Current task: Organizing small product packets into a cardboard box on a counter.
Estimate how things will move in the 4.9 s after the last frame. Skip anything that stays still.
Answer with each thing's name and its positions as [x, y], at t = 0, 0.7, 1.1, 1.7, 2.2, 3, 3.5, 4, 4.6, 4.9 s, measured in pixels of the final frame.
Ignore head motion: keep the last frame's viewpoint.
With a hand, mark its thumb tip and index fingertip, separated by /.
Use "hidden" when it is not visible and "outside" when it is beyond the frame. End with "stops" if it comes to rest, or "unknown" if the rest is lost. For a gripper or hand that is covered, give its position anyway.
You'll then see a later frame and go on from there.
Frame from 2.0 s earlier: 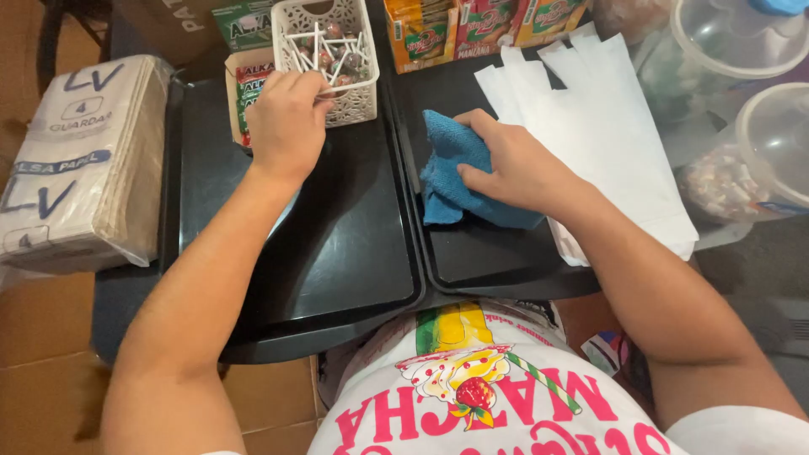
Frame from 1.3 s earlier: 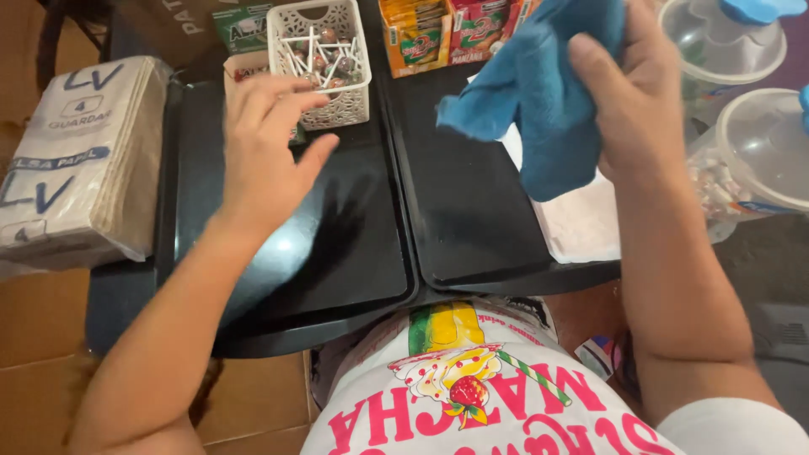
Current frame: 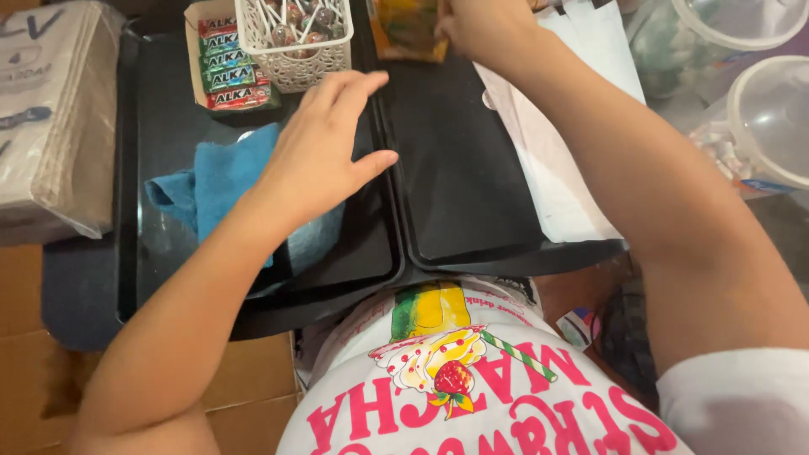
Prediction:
orange cardboard display box: hidden [387, 138] [361, 136] [351, 129] [337, 124] [327, 117] [344, 120] [347, 125] [333, 119] [348, 127]
yellow drink powder packet: hidden [421, 119] [383, 101] [411, 107] [411, 107] [411, 107] hidden hidden hidden hidden
yellow drink powder packet: hidden hidden hidden [357, 122] [430, 63] [443, 107] hidden hidden hidden hidden
yellow drink powder packet: hidden hidden hidden hidden [343, 117] [415, 49] [429, 56] hidden hidden hidden
yellow drink powder packet: hidden hidden hidden hidden hidden [335, 109] [380, 93] [424, 85] hidden hidden
yellow drink powder packet: hidden hidden hidden hidden hidden hidden hidden [352, 117] [417, 62] [449, 68]
yellow drink powder packet: hidden hidden hidden hidden hidden hidden hidden hidden [334, 117] [350, 120]
left hand: [389, 156]/[380, 80] [388, 147]/[374, 97] [353, 131]/[349, 104] [361, 145]/[317, 105] [340, 138]/[302, 100] [328, 133]/[287, 93] [340, 137]/[304, 94] [351, 139]/[310, 99] [329, 139]/[293, 96] [351, 138]/[313, 94]

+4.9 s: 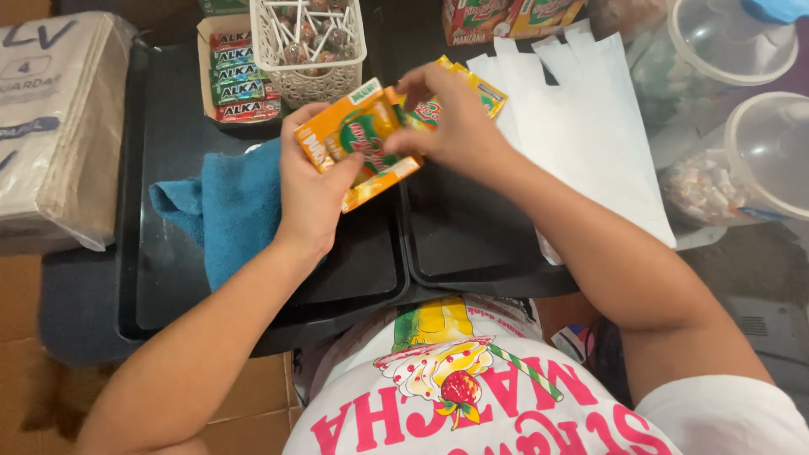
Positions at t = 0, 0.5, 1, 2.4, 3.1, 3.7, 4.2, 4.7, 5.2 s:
blue cleaning cloth: [231, 206] [231, 206] [231, 206] [231, 206] [231, 206] [240, 216] [432, 181] [429, 151] [446, 218]
orange cardboard display box: [358, 144] [374, 147] [361, 144] [376, 137] [354, 118] [209, 91] [240, 99] [338, 79] [406, 138]
yellow drink powder packet: [363, 139] [410, 129] [425, 100] hidden hidden hidden hidden hidden hidden
yellow drink powder packet: hidden hidden hidden [412, 104] [439, 87] [465, 89] stops
left hand: [363, 157]/[326, 113] [361, 169]/[341, 115] [363, 158]/[329, 115] [387, 157]/[336, 102] [328, 123]/[323, 106] [90, 53]/[109, 32] [165, 60]/[161, 20] [289, 58]/outside [388, 118]/[383, 47]
right hand: [384, 137]/[408, 97] [423, 113]/[415, 64] [401, 121]/[421, 80] [428, 92]/[429, 53] [446, 141]/[427, 112] [271, 235]/[218, 238] [434, 166]/[413, 135] [435, 114]/[449, 91] [415, 205]/[390, 160]

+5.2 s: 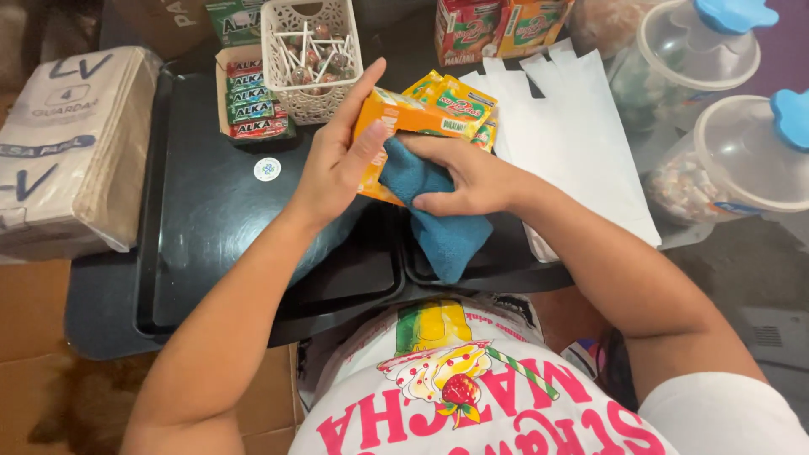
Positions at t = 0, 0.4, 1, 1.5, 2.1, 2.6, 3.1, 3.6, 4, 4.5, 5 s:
blue cleaning cloth: [440, 215] [461, 218] [454, 173] [454, 197] [452, 215] [460, 211] [453, 192] [453, 188] [477, 206] [515, 86] [548, 81]
orange cardboard display box: [402, 142] [405, 159] [396, 135] [397, 133] [389, 142] [392, 136] [366, 84] [431, 84] [396, 139] [377, 135] [452, 167]
left hand: [385, 123]/[381, 64] [379, 123]/[390, 103] [368, 154]/[367, 99] [388, 200]/[353, 86] [382, 210]/[364, 125] [396, 193]/[357, 92] [378, 164]/[358, 83] [395, 190]/[367, 79] [423, 185]/[336, 85] [402, 160]/[367, 113] [447, 214]/[420, 140]
right hand: [411, 203]/[389, 165] [419, 189]/[376, 180] [434, 113]/[462, 91] [411, 178]/[397, 157] [391, 200]/[379, 164] [401, 179]/[386, 138] [444, 153]/[417, 73] [445, 151]/[417, 93] [452, 151]/[411, 121] [532, 53]/[507, 73] [571, 15]/[556, 31]

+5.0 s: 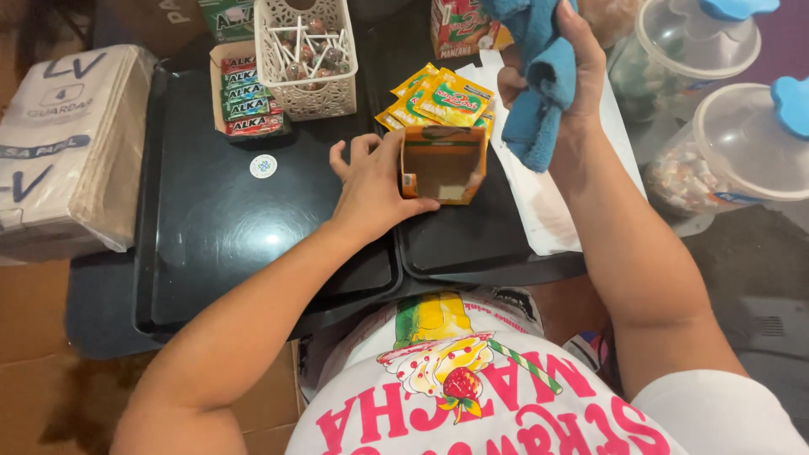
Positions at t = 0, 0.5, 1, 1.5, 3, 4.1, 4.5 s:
blue cleaning cloth: [537, 76] [555, 71] [559, 72] [562, 75] [530, 71] [319, 122] [331, 130]
orange cardboard display box: [442, 164] [449, 150] [467, 137] stops
yellow drink powder packet: [455, 100] [455, 100] [456, 78] [458, 63] [355, 118] [273, 105] [288, 116]
left hand: [439, 211]/[411, 137] [442, 186]/[412, 118] [417, 76]/[419, 60] [445, 74]/[428, 51] [344, 104]/[351, 94] [300, 98]/[304, 75] [307, 124]/[333, 87]
right hand: [560, 8]/[545, 24] outside/[574, 20] outside/[592, 31] outside/[586, 24] outside [320, 174]/[309, 121] [337, 170]/[336, 93]

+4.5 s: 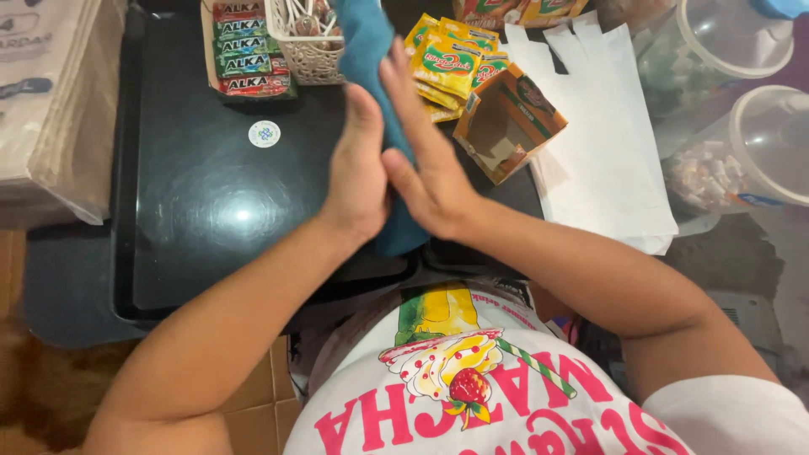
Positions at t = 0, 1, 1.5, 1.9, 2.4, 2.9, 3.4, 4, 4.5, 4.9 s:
blue cleaning cloth: [382, 107] [390, 124] [339, 115] [375, 161] [426, 110] [374, 84] [350, 146] [341, 124] [411, 215] [396, 213]
yellow drink powder packet: [327, 86] [359, 121] [324, 161] [330, 132] [298, 58] [351, 102] [279, 39] [330, 154] [391, 69] [364, 37]
left hand: [353, 98]/[373, 57] [325, 70]/[319, 56] [307, 80]/[355, 41] [260, 75]/[309, 62] [291, 43]/[292, 26] [329, 96]/[374, 40] [216, 28]/[219, 13] [268, 63]/[332, 20] [391, 70]/outside [370, 24]/[345, 15]
right hand: [388, 154]/[388, 64] [409, 137]/[420, 66] [367, 180]/[344, 117] [355, 166]/[346, 113] [418, 97]/[444, 44] [380, 120]/[385, 53] [376, 162]/[350, 113] [352, 212]/[335, 109] [410, 116]/[414, 89] [367, 155]/[375, 113]

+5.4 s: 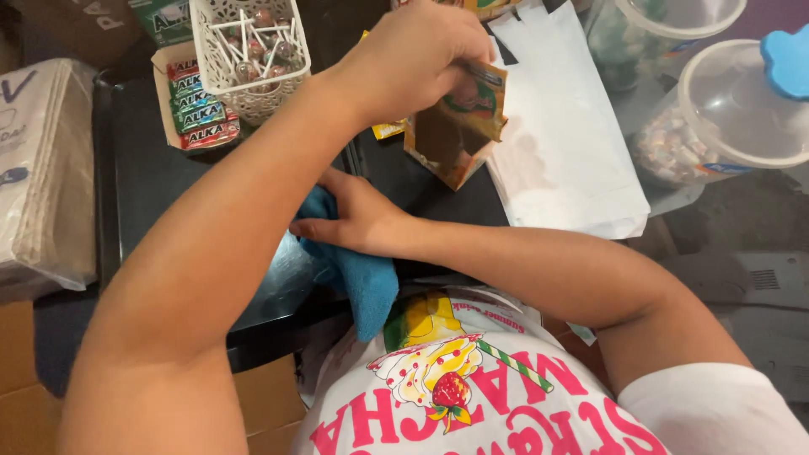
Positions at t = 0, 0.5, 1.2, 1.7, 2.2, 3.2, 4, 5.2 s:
blue cleaning cloth: [358, 272] [361, 276] [360, 281] [357, 265] [334, 231] [294, 163] [309, 128] [280, 187]
yellow drink powder packet: [474, 95] [458, 122] [450, 137] stops
yellow drink powder packet: hidden hidden hidden [392, 84] hidden hidden [284, 164] hidden
left hand: [458, 85]/[465, 86] [440, 102]/[476, 80] [480, 137]/[485, 97] [370, 109]/[407, 58] [307, 25]/[281, 53] [248, 125]/[245, 71] [233, 147]/[301, 94] [204, 135]/[235, 87]
right hand: [297, 229]/[287, 178] [296, 234]/[286, 195] [295, 238]/[284, 200] [303, 226]/[292, 190] [324, 175]/[315, 134] [292, 178]/[274, 114] [324, 130]/[314, 66] [293, 194]/[274, 137]

